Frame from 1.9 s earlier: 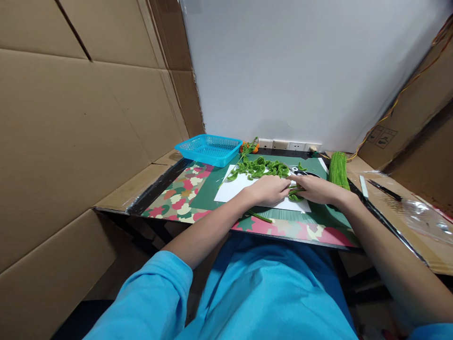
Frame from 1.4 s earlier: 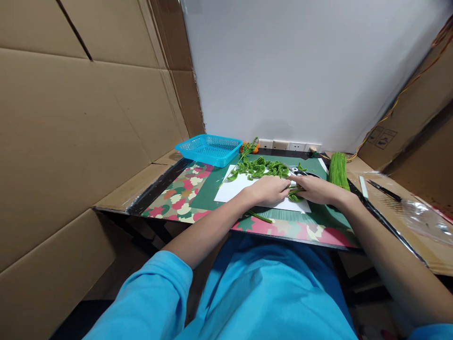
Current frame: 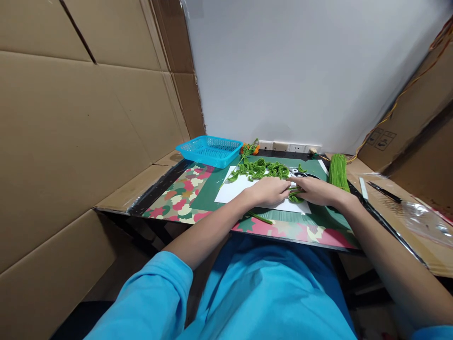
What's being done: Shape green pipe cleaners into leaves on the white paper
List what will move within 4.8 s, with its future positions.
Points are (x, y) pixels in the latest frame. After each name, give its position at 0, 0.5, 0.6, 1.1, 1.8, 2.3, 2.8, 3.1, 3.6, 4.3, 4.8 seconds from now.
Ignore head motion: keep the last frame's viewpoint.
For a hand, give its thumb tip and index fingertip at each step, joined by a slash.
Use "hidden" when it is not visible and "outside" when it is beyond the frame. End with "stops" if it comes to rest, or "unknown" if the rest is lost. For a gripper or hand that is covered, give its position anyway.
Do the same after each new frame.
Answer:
green pipe cleaner: (293, 192) (293, 192) (293, 192) (293, 191) (293, 192) (293, 191) (293, 192) (293, 192) (293, 192) (296, 182) (289, 174)
left hand: (291, 192)/(286, 194) (291, 192)/(285, 195) (291, 192)/(285, 194) (291, 192)/(285, 194) (291, 192)/(285, 195) (291, 192)/(285, 194) (291, 192)/(285, 194) (291, 192)/(286, 194) (291, 192)/(285, 194) (298, 176)/(291, 187) (296, 176)/(287, 184)
right hand: (295, 192)/(285, 186) (294, 192)/(283, 184) (294, 192)/(283, 184) (295, 193)/(283, 184) (294, 193)/(284, 185) (295, 192)/(285, 186) (295, 192)/(286, 187) (295, 192)/(286, 187) (294, 192)/(285, 187) (293, 183)/(294, 186) (299, 187)/(290, 181)

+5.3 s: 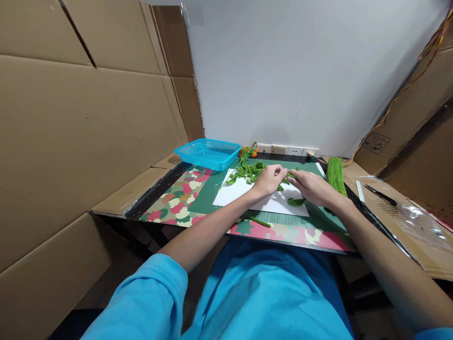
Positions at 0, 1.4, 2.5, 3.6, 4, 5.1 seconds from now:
green pipe cleaner: (285, 180) (285, 180) (285, 181) (286, 181) (287, 181) (294, 180)
left hand: (291, 168)/(282, 179) (292, 167)/(282, 179) (291, 171)/(285, 176) (293, 168)/(286, 177) (294, 168)/(286, 177) (294, 162)/(302, 180)

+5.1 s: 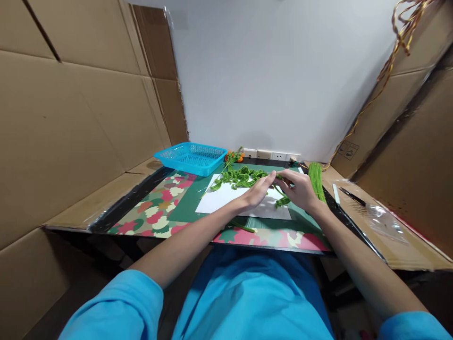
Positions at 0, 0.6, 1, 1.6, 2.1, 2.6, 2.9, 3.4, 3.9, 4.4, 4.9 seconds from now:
green pipe cleaner: (278, 187) (278, 191) (277, 193) (268, 194) (273, 195) (265, 197) (264, 196) (262, 196) stops
left hand: (278, 170)/(286, 186) (280, 170)/(290, 191) (280, 173)/(285, 196) (279, 177)/(277, 191) (282, 177)/(278, 189) (279, 173)/(265, 187) (280, 173)/(273, 183) stops

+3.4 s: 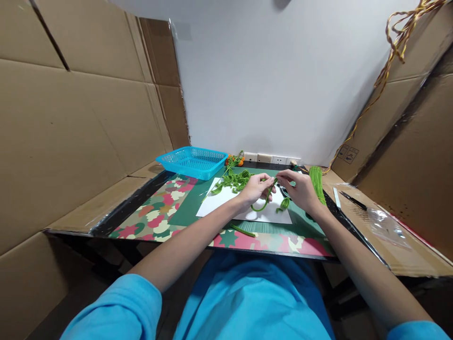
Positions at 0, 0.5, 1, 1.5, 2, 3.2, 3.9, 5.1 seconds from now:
left hand: (281, 175)/(272, 184) (280, 179)/(275, 187) (280, 177)/(272, 185) (281, 178)/(273, 186) (280, 177)/(275, 187) (278, 181)/(274, 192) (276, 187)/(275, 194) (275, 197)/(275, 201)
right hand: (279, 177)/(276, 181) (278, 179)/(274, 182) (277, 180)/(272, 179) (277, 180)/(275, 182) (280, 177)/(279, 180) (276, 181)/(275, 182) (275, 184)/(273, 187) (275, 191)/(277, 199)

